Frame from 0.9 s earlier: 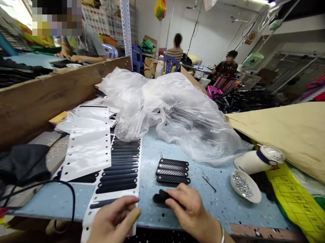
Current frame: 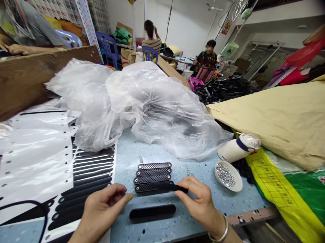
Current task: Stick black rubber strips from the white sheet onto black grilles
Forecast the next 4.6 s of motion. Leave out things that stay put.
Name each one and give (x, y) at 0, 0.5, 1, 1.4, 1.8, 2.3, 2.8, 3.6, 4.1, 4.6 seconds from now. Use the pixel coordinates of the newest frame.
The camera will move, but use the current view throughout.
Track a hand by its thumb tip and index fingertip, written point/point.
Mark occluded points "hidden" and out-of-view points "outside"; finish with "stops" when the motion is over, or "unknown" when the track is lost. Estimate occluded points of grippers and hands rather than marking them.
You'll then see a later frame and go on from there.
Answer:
black rubber strip: (167, 188) (166, 182) (158, 190) (152, 191) (150, 191) (151, 191) (151, 190) (151, 189) (152, 189) (153, 192)
left hand: (134, 195)/(130, 192) (140, 187)/(139, 185) (137, 196)/(139, 185) (135, 196)/(140, 190) (134, 195)/(139, 190) (135, 195)/(139, 190) (135, 194)/(139, 189) (135, 192)/(140, 190) (136, 192)/(140, 191) (116, 205)/(120, 197)
right hand: (178, 191)/(175, 189) (171, 186)/(168, 184) (172, 192)/(167, 190) (165, 192)/(160, 189) (164, 191)/(160, 189) (163, 190)/(160, 190) (163, 190)/(160, 190) (163, 190)/(160, 186) (165, 192)/(163, 184) (170, 200)/(163, 201)

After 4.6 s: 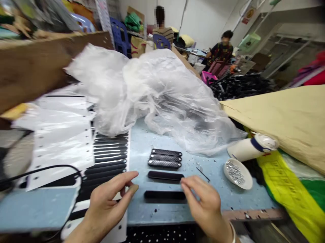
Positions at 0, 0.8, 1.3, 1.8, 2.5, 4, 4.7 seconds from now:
white backing sheet of strips: (105, 175) (105, 191) (105, 192) (108, 175) stops
black rubber strip: (82, 213) (82, 213) (114, 202) (160, 192) (180, 171) (167, 169) (163, 168)
black grille: (165, 164) (165, 164) (165, 164) (165, 164) (165, 164) (166, 172) (164, 172)
left hand: (135, 184)/(139, 177) outside outside/(84, 239) unknown
right hand: (185, 187)/(178, 186) (87, 242)/(81, 232) (112, 191)/(109, 198) (155, 195)/(152, 189) (185, 176)/(182, 174) (178, 171)/(174, 166) (173, 170)/(169, 167)

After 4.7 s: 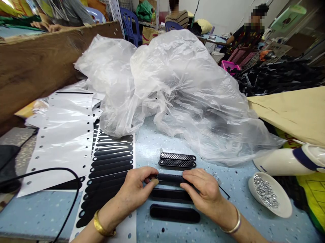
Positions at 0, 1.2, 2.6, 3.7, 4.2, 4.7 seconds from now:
black rubber strip: (172, 178) (171, 178) (175, 177) (186, 178) stops
black grille: (172, 181) (171, 180) (175, 180) (185, 181) stops
left hand: (156, 179)/(161, 177) (156, 178)/(162, 175) (157, 177)/(163, 178) (180, 179)/(188, 180) (182, 179)/(191, 181) (181, 179)/(192, 178)
right hand: (184, 183)/(179, 179) (182, 181)/(179, 179) (194, 182)/(191, 174) (195, 185)/(191, 176) (195, 184)/(192, 179) (195, 184)/(192, 179)

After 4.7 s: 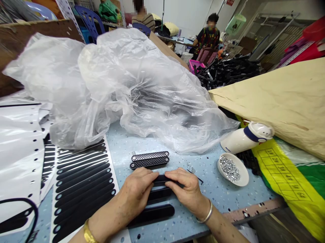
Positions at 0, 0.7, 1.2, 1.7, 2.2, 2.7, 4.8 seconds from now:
white backing sheet of strips: (85, 191) (85, 191) (82, 220) (63, 232) (69, 215) (75, 201) (75, 201)
black rubber strip: (161, 178) (150, 176) stops
black rubber strip: (79, 226) (79, 226) (79, 226) outside (91, 237) (123, 203) hidden
black grille: (161, 181) (150, 177) stops
black grille: (150, 162) (150, 162) (150, 162) (150, 162) (150, 162) (150, 162) (150, 170)
left hand: (152, 181)/(163, 177) (135, 190)/(146, 180) outside outside unknown
right hand: (167, 182)/(163, 178) (179, 184)/(171, 178) outside outside unknown

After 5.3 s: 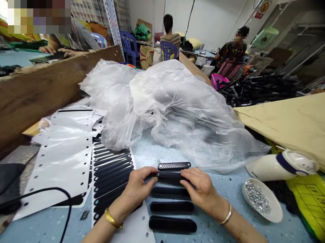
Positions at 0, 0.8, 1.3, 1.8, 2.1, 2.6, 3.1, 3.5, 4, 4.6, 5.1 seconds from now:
white backing sheet of strips: (116, 192) (116, 192) (116, 192) (116, 192) (116, 192) (116, 192) (116, 192) (116, 192) (117, 205) (111, 212) (117, 213)
black rubber strip: (109, 209) (109, 209) (109, 209) (109, 209) (109, 209) (109, 209) (109, 209) (109, 209) (109, 209) outside (117, 224)
black grille: (170, 178) (169, 177) (169, 177) (170, 177) (169, 177) (170, 176) (174, 177) (177, 180) (173, 182) stops
left hand: (155, 177)/(160, 174) (155, 177)/(160, 174) (156, 176)/(161, 174) (156, 177)/(162, 176) (157, 176)/(161, 175) (157, 176)/(161, 175) (156, 176)/(160, 177) (154, 186)/(162, 178) outside outside outside
right hand: (184, 179)/(179, 175) (180, 177)/(176, 177) (180, 177)/(176, 176) (179, 176)/(175, 175) (179, 177)/(175, 175) (178, 178)/(175, 175) (190, 178)/(187, 172) (192, 176)/(190, 181) outside outside (114, 211)/(110, 224)

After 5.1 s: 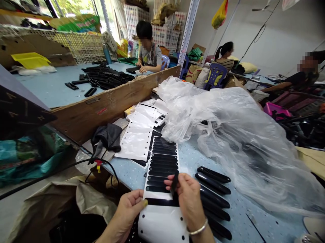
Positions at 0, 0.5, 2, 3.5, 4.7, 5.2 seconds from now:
white backing sheet of strips: (162, 182) (158, 167) stops
black rubber strip: (174, 184) (199, 188) (214, 169) stops
black grille: (214, 174) (214, 174) (209, 172) stops
right hand: (180, 173)/(173, 181) (204, 194)/(197, 190) (225, 174)/(222, 173) (223, 173)/(220, 174) stops

